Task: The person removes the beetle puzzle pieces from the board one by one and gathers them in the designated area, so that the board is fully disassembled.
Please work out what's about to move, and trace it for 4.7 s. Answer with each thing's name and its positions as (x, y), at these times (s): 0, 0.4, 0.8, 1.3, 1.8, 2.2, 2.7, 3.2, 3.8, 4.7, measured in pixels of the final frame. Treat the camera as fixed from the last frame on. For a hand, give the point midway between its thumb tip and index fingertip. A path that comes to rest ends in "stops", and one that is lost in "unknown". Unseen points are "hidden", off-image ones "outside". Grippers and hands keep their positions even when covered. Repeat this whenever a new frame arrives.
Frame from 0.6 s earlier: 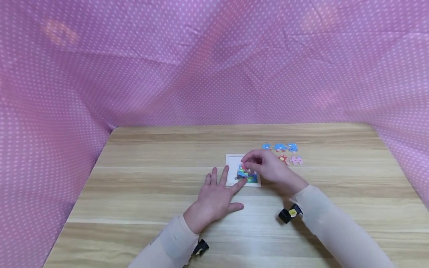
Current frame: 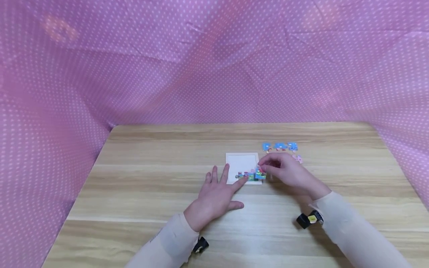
blue and red corner puzzle piece: (260, 174) (269, 175) (271, 176) (270, 175) (271, 175) (271, 174) (271, 175) stops
right hand: (257, 167) (265, 170) (268, 170) (267, 169) (267, 169) (266, 169) (266, 169) (264, 167) (254, 166) (237, 171)

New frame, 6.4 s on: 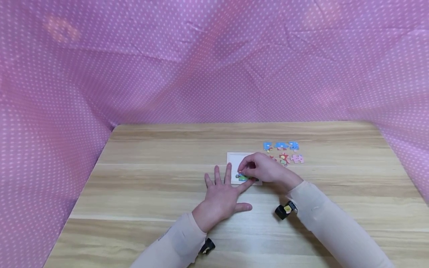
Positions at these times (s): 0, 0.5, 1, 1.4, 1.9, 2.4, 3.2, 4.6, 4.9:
green and purple edge puzzle piece: (243, 177) (245, 174) (244, 172) (247, 169) (259, 168) (271, 169) (285, 172) stops
right hand: (237, 173) (239, 169) (239, 167) (242, 163) (254, 162) (266, 163) (281, 168) stops

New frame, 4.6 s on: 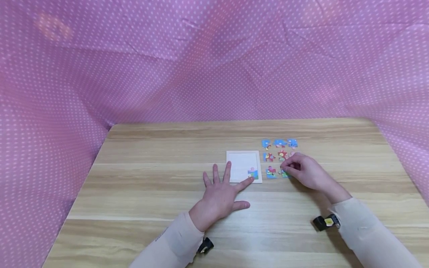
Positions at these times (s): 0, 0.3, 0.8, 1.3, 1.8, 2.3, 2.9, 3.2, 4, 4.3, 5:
right hand: (279, 168) (279, 166) (270, 167) (257, 168) (251, 168) (249, 169) (249, 171) (249, 170) (249, 170) (249, 170) (252, 166)

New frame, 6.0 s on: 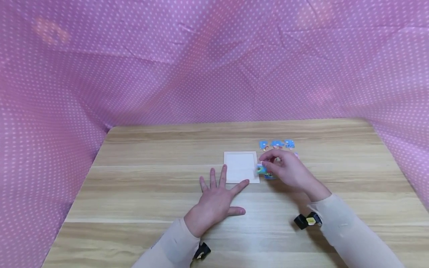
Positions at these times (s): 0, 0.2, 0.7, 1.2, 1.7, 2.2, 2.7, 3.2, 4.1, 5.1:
blue and green corner puzzle piece: (261, 169) (264, 170) (269, 171) (271, 170) (274, 171) (283, 170) (292, 172) (298, 173) stops
right hand: (258, 163) (261, 162) (265, 164) (267, 164) (271, 164) (280, 164) (288, 164) (294, 166) stops

